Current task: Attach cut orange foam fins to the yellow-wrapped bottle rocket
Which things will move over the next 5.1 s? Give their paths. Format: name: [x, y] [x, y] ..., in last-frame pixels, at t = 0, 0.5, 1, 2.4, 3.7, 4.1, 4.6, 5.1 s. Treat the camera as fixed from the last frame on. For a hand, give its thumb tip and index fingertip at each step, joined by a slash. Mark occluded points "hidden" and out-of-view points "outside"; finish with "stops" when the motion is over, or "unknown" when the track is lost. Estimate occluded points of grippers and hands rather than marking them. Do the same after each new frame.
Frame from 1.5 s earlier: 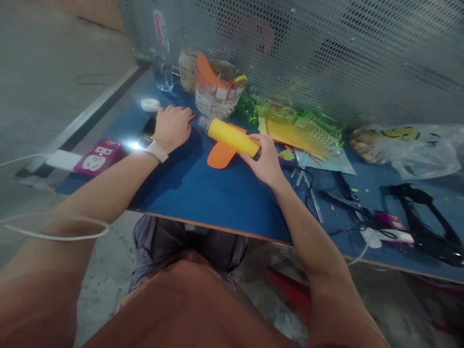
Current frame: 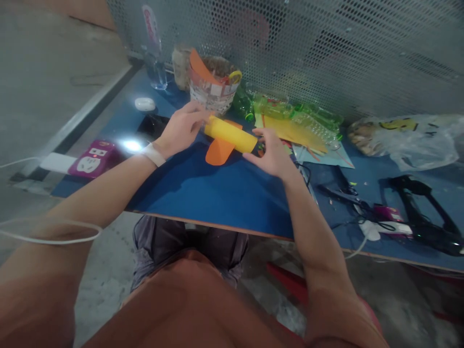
yellow-wrapped bottle with orange fins: [228, 134] [234, 152] [227, 181] [257, 118] hidden [253, 125] [245, 124] [233, 124]
thin orange strip: [205, 112] [195, 100] [210, 115] [207, 120] [219, 130] [217, 133] [213, 121] [207, 106]
left hand: [206, 120]/[209, 126] [195, 96]/[196, 109] [199, 122]/[206, 129] [192, 130]/[205, 135] [202, 138]/[214, 146] [201, 141]/[211, 147] [208, 142]/[222, 142] [209, 134]/[222, 122]
right hand: [244, 154]/[250, 133] [262, 130]/[254, 133] [234, 155]/[243, 154] [238, 156]/[235, 134] unknown

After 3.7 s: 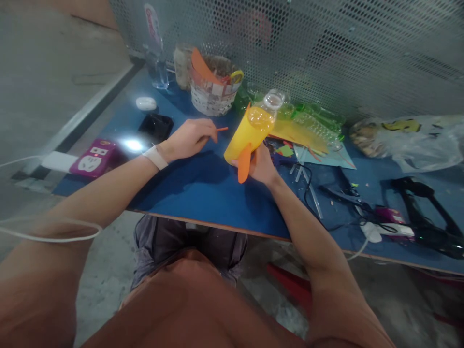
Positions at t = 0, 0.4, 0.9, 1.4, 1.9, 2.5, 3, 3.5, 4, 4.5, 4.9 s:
yellow-wrapped bottle with orange fins: hidden [255, 125] [247, 124] [235, 124] [234, 122] [243, 116] [226, 121] [221, 122] [211, 119] stops
thin orange strip: [221, 130] [219, 132] [215, 121] [211, 106] [205, 84] [249, 146] [248, 141] [224, 163] [229, 168] [243, 173] [243, 173]
left hand: [203, 138]/[216, 145] [203, 140]/[213, 147] [209, 142]/[223, 142] [211, 134]/[224, 122] [202, 101]/[208, 84] [225, 150]/[249, 147] [220, 142]/[223, 145] [225, 141]/[214, 95] [220, 138]/[209, 95] [223, 136]/[210, 85] [222, 138]/[209, 89]

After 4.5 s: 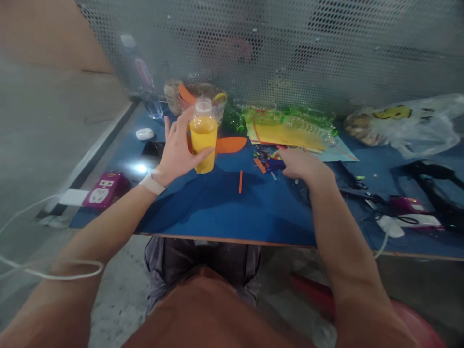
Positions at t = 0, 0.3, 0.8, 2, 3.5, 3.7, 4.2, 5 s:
green and blue glue gun: [273, 160] [270, 163] [284, 137] [238, 165] [242, 160] [243, 160] [239, 162] [239, 161]
right hand: [282, 167]/[275, 160] [279, 170]/[271, 159] [275, 145]/[266, 142] [232, 174]/[239, 170] [234, 169]/[238, 169] [235, 168]/[241, 169] [234, 168]/[235, 165] [232, 167]/[237, 167]

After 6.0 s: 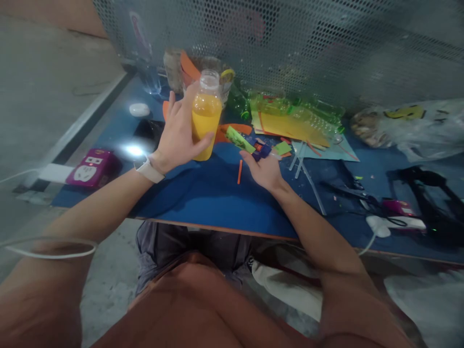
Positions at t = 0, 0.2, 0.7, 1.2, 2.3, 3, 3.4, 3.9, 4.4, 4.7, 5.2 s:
thin orange strip: [240, 172] [240, 172] [240, 172] [240, 172] [240, 172] [240, 172] [239, 173] [240, 173] [228, 166] [224, 147] [228, 135]
green and blue glue gun: [247, 144] [248, 143] [248, 143] [249, 144] hidden [280, 153] [281, 157] stops

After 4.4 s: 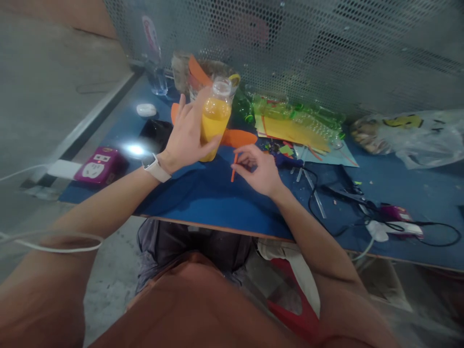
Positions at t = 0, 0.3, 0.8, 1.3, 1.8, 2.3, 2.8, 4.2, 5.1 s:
thin orange strip: [234, 167] [231, 149] [236, 138] [228, 136] stops
right hand: [231, 166]/[233, 156] [228, 150]/[229, 138] [238, 138]/[239, 130] [229, 136]/[227, 134] [226, 131]/[229, 131] [224, 130]/[231, 125] [235, 147]/[240, 135] [223, 140]/[226, 140] [226, 135]/[226, 136]

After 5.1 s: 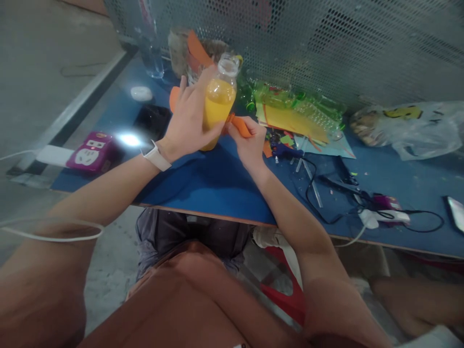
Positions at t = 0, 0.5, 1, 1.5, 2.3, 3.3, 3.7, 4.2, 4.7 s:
right hand: [228, 121]/[227, 124] [225, 122]/[224, 130] [221, 126]/[225, 134] [221, 132]/[223, 133] [220, 135]/[223, 128] [227, 121]/[234, 106] [225, 124]/[234, 103] [224, 126]/[232, 93] [224, 126]/[238, 89]

